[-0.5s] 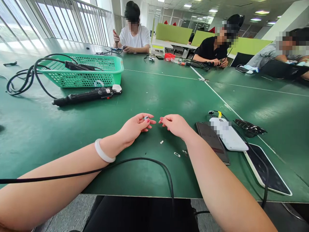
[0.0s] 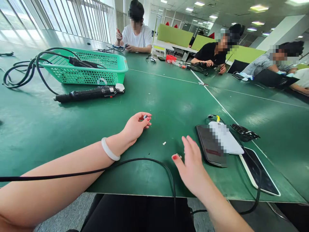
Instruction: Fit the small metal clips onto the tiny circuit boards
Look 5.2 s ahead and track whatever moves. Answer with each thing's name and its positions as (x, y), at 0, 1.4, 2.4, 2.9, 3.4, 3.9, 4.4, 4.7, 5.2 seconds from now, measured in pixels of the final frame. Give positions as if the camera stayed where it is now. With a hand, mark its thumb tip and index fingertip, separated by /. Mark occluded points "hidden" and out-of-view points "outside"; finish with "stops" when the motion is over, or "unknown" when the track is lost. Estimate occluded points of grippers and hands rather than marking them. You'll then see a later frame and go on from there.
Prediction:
tiny circuit board: (146, 117) (154, 124) (154, 124) (155, 124) (154, 125) (149, 119) (152, 123) (155, 127) (153, 124)
left hand: (150, 119)/(151, 117) (158, 130)/(161, 119) (157, 126)/(160, 119) (156, 129)/(160, 118) (156, 128)/(160, 121) (151, 120)/(154, 117) (153, 122)/(156, 120) (158, 127)/(159, 130) (152, 124)/(157, 122)
right hand: (176, 150)/(183, 135) (159, 125)/(158, 124) (161, 124)/(157, 126) (162, 124)/(159, 128) (159, 125)/(159, 127) (158, 131)/(157, 133) (160, 126)/(158, 129) (160, 125)/(157, 130) (163, 126)/(161, 125)

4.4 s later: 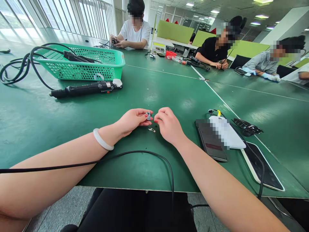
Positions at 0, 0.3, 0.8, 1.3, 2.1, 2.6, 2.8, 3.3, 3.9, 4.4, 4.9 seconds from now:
small metal clip: (150, 129) (150, 129) (150, 129) (150, 129) (150, 129) (150, 129) (150, 129) (150, 129) (150, 130) (150, 129) (153, 120)
left hand: (150, 116)/(154, 114) (155, 120)/(156, 124) (149, 118)/(154, 116) (151, 119)/(151, 116) (154, 119)/(151, 117) (153, 117)/(149, 116) (154, 116)/(149, 115) (156, 121)/(151, 116) (149, 117)/(149, 114) (148, 120)/(149, 115) (151, 125)/(152, 120)
right hand: (158, 120)/(155, 123) (157, 118)/(154, 123) (161, 120)/(158, 120) (160, 120)/(159, 122) (158, 118)/(152, 118) (157, 118)/(151, 117) (158, 118)/(152, 113) (159, 118)/(158, 106) (154, 128)/(152, 131) (152, 128)/(150, 128) (156, 120)/(155, 123)

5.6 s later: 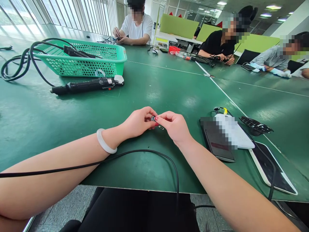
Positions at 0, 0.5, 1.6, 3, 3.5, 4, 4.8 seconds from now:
tiny circuit board: (154, 119) (154, 119) (149, 111) (154, 118) stops
long silver metal clip: (161, 128) (161, 128) hidden (156, 118) (156, 119) (156, 119) hidden
left hand: (158, 123)/(156, 120) (156, 122)/(156, 117) (152, 112)/(153, 111) (158, 123)/(155, 117) stops
right hand: (156, 118)/(156, 121) (163, 111)/(163, 115) (163, 123)/(157, 126) (161, 117)/(158, 121) (161, 119)/(158, 122) (161, 118)/(158, 121) (161, 119)/(158, 116)

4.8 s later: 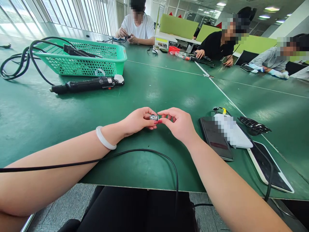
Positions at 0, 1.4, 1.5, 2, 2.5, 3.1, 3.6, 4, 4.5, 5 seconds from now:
tiny circuit board: (154, 117) (152, 114) (151, 115) (131, 104) (77, 113) (80, 117) (117, 112) (146, 109) (143, 112) (150, 114)
left hand: (158, 122)/(156, 118) (152, 110)/(157, 108) (152, 111)/(157, 108) (132, 104)/(134, 101) (79, 114)/(77, 110) (79, 115)/(82, 113) (123, 113)/(123, 113) (148, 103)/(152, 105) (143, 113)/(149, 109) (153, 116)/(154, 109)
right hand: (161, 119)/(158, 116) (156, 116)/(154, 115) (155, 117)/(153, 116) (161, 115)/(160, 115) (160, 115)/(159, 115) (162, 115)/(159, 113) (161, 116)/(156, 117) (160, 122)/(156, 120) (154, 120)/(152, 124) (158, 118)/(154, 116)

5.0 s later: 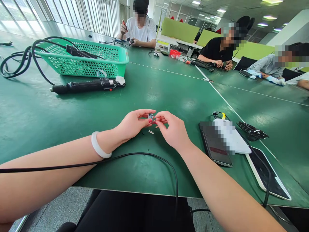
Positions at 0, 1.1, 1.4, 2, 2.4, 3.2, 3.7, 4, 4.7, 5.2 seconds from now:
left hand: (154, 120)/(156, 113) (156, 125)/(161, 115) (157, 122)/(160, 115) (157, 123)/(157, 112) (156, 124)/(159, 113) (156, 126)/(160, 117) (158, 126)/(160, 116) (156, 122)/(158, 115) (149, 116)/(152, 114) (149, 119)/(152, 115)
right hand: (159, 122)/(155, 120) (160, 121)/(160, 116) (159, 120)/(160, 116) (158, 120)/(155, 121) (156, 119)/(155, 121) (155, 122)/(157, 124) (157, 121)/(157, 122) (158, 120)/(157, 122) (158, 125)/(156, 128) (157, 126)/(155, 130)

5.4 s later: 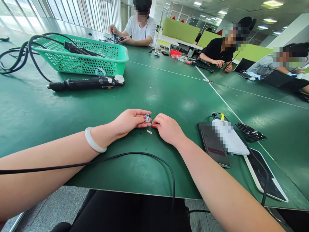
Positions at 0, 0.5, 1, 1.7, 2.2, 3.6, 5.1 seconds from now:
tiny circuit board: (147, 118) (150, 122) (150, 125) (145, 115) (145, 115) (148, 121) (150, 130)
small metal clip: (152, 124) (153, 122) (152, 123) (142, 136) hidden (161, 138) (152, 128)
left hand: (147, 119)/(151, 115) (154, 120)/(156, 121) (154, 123)/(155, 125) (144, 113)/(146, 112) (144, 113)/(147, 112) (150, 118)/(152, 118) (154, 126)/(156, 128)
right hand: (155, 124)/(152, 128) (158, 120)/(154, 127) (155, 122)/(152, 126) (150, 135)/(149, 134) (146, 132)/(145, 136) (162, 138)/(161, 137) (156, 126)/(151, 130)

